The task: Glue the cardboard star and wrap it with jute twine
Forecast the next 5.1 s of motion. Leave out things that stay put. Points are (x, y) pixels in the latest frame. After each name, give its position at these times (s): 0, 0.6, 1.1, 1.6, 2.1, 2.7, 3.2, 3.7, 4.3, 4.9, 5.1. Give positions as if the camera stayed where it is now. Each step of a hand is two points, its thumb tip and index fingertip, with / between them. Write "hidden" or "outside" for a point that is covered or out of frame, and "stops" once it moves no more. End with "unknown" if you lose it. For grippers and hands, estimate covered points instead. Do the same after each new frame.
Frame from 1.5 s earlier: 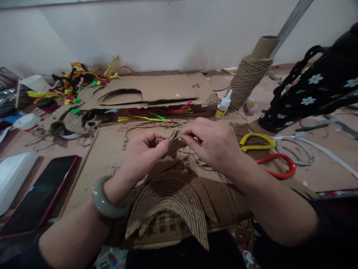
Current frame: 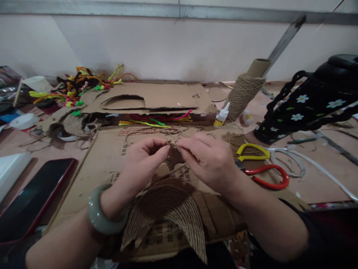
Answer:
left hand: (172, 146)/(170, 147) (173, 145)/(170, 146) (170, 144)/(168, 145) (170, 145)/(168, 145) (171, 147)/(170, 148) (173, 147)/(171, 148) (171, 149)/(171, 150) (175, 150)/(174, 153) stops
right hand: (182, 149)/(177, 148) (181, 154)/(176, 153) (180, 154)/(173, 151) (183, 150)/(178, 148) (182, 148)/(175, 143) (183, 148)/(176, 145) (183, 149)/(176, 148) (181, 151)/(176, 150) (181, 153)/(178, 155) (181, 156)/(180, 160) (181, 156)/(180, 159)

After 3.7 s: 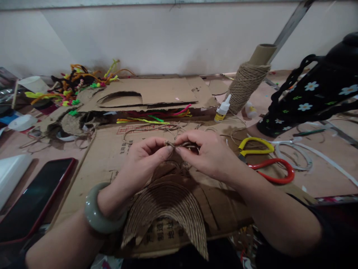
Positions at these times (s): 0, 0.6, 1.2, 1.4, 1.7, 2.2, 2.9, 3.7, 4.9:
small twine-edged cardboard star: (174, 155) (174, 155) (175, 157) (174, 157) (172, 157) (171, 155) (172, 154) (175, 153) (177, 147)
jute twine strand: (174, 143) (174, 144) (175, 145) (175, 145) (172, 147) (171, 145) (171, 143) (175, 141) (182, 133)
right hand: (179, 148)/(174, 147) (179, 150)/(176, 152) (180, 153)/(179, 157) (180, 153)/(178, 156) (176, 154)/(176, 158) (175, 150)/(174, 152) (176, 148)/(174, 149) (179, 144)/(175, 143) (185, 137)/(182, 139)

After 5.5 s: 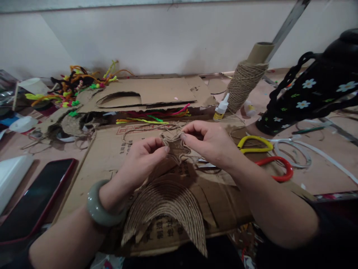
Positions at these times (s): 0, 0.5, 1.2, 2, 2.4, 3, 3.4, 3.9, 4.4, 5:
small twine-edged cardboard star: (177, 146) (173, 146) (178, 141) (173, 139) (176, 142) (176, 157) (171, 149) stops
jute twine strand: (181, 132) (179, 134) (182, 128) (181, 127) (180, 131) (175, 145) (175, 140) (171, 141) stops
left hand: (171, 147)/(170, 153) (169, 144)/(168, 150) (171, 143)/(169, 149) (183, 156)/(180, 159) (173, 144)/(174, 145) (177, 154)/(175, 155) (167, 145)/(166, 146) (170, 144)/(167, 144) (166, 142)/(165, 142) (168, 144)/(168, 144)
right hand: (182, 136)/(180, 139) (180, 139)/(179, 140) (184, 131)/(185, 134) (181, 131)/(182, 134) (180, 135)/(181, 138) (177, 150)/(173, 150) (178, 140)/(175, 141) (178, 145)/(174, 144) (176, 143)/(171, 140) (176, 145)/(174, 146)

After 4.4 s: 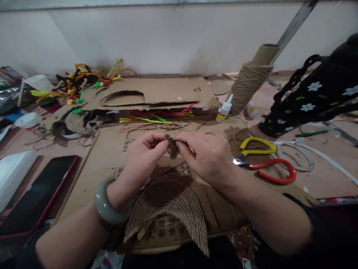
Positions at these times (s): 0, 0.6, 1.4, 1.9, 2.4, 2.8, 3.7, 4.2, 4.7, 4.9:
small twine-edged cardboard star: (172, 147) (174, 149) (171, 152) (173, 148) (174, 145) (176, 147) (179, 152) (179, 146) (178, 148) (179, 149)
jute twine strand: (174, 138) (174, 139) (172, 139) (175, 139) (180, 136) (179, 139) (179, 143) (183, 137) (182, 139) (182, 140)
left hand: (170, 141)/(169, 141) (172, 144)/(172, 143) (170, 139)/(168, 144) (168, 138)/(166, 143) (168, 138)/(168, 141) (170, 141)/(170, 146) (177, 150)/(177, 149) (176, 144)/(173, 143) (172, 140)/(170, 143) (177, 144)/(176, 145)
right hand: (180, 143)/(175, 139) (180, 144)/(177, 145) (180, 148)/(174, 145) (184, 145)/(178, 145) (183, 144)/(179, 131) (181, 144)/(176, 134) (183, 145)/(175, 141) (186, 140)/(179, 135) (185, 142)/(177, 137) (184, 146)/(175, 137)

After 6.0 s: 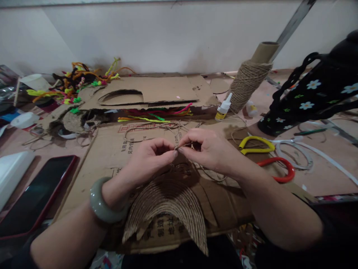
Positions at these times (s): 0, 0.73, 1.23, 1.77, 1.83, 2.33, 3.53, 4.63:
small twine-edged cardboard star: (180, 155) (174, 150) stops
jute twine strand: (177, 146) (174, 139) (176, 135) (175, 138) stops
left hand: (180, 152)/(178, 152) (172, 142)/(169, 143) (173, 140)/(170, 141) (172, 139)/(170, 145) (172, 139)/(170, 145) (171, 141)/(170, 145) (172, 145)/(172, 148) (175, 145)/(172, 146)
right hand: (183, 148)/(181, 150) (183, 142)/(177, 142) (183, 143)/(175, 141) (180, 145)/(176, 142) (181, 144)/(177, 142) (182, 140)/(180, 140) (183, 142)/(175, 136) (182, 141)/(182, 146)

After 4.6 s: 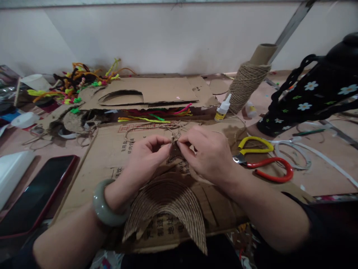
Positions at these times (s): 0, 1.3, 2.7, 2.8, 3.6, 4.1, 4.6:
right hand: (182, 141)/(181, 146) (181, 142)/(175, 143) (182, 145)/(176, 144) (182, 144)/(176, 143) (179, 144)/(175, 137) (178, 145)/(177, 146) (180, 147)/(179, 147)

